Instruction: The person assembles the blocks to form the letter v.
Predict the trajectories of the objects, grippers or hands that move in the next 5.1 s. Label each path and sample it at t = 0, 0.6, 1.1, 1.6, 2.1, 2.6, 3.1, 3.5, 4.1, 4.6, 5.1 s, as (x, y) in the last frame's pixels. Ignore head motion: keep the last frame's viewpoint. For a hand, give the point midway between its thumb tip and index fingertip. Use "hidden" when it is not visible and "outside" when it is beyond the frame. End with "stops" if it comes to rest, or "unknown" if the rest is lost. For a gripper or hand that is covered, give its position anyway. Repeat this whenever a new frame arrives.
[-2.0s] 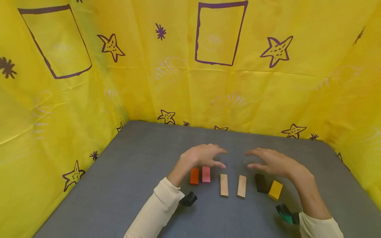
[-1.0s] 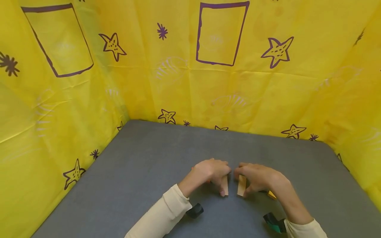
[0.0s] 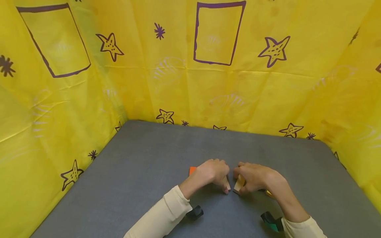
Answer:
left hand: (224, 189) (224, 189) (224, 187) (224, 188) (225, 188) (223, 187) (223, 186) (226, 185) (221, 201) (221, 202) unknown
right hand: (238, 191) (237, 191) (236, 191) (236, 190) (235, 190) (237, 189) (236, 189) (242, 174) (246, 169) (247, 169) (253, 176)

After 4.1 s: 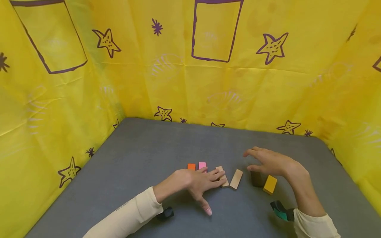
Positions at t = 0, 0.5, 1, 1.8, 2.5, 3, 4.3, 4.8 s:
dark brown block: (257, 178) (257, 178) (257, 178) (255, 177) (254, 177) (255, 174) (242, 164) (242, 165)
right hand: (243, 166) (245, 166) (251, 172) (251, 182) (253, 183) (255, 179) (239, 168) (242, 168)

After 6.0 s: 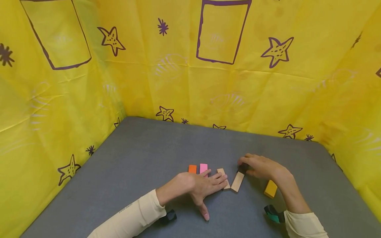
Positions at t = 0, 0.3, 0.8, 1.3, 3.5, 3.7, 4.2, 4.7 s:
right hand: (242, 173) (242, 173) (241, 173) (241, 174) (242, 174) (246, 171) (261, 180) (270, 188)

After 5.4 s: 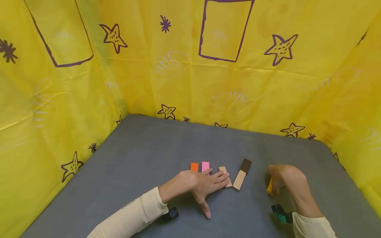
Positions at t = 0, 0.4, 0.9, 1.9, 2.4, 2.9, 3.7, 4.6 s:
yellow block: (270, 186) (272, 182) (274, 170) (259, 148) (254, 147) (252, 149) (250, 154) (250, 155)
right hand: (275, 190) (279, 187) (274, 173) (256, 150) (250, 149) (249, 152) (247, 157) (249, 160)

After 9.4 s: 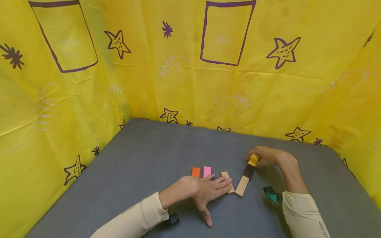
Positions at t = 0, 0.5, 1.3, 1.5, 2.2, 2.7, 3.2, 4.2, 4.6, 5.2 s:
right hand: (252, 166) (251, 165) (250, 163) (250, 163) (250, 163) (250, 161) (255, 167) (258, 178) stops

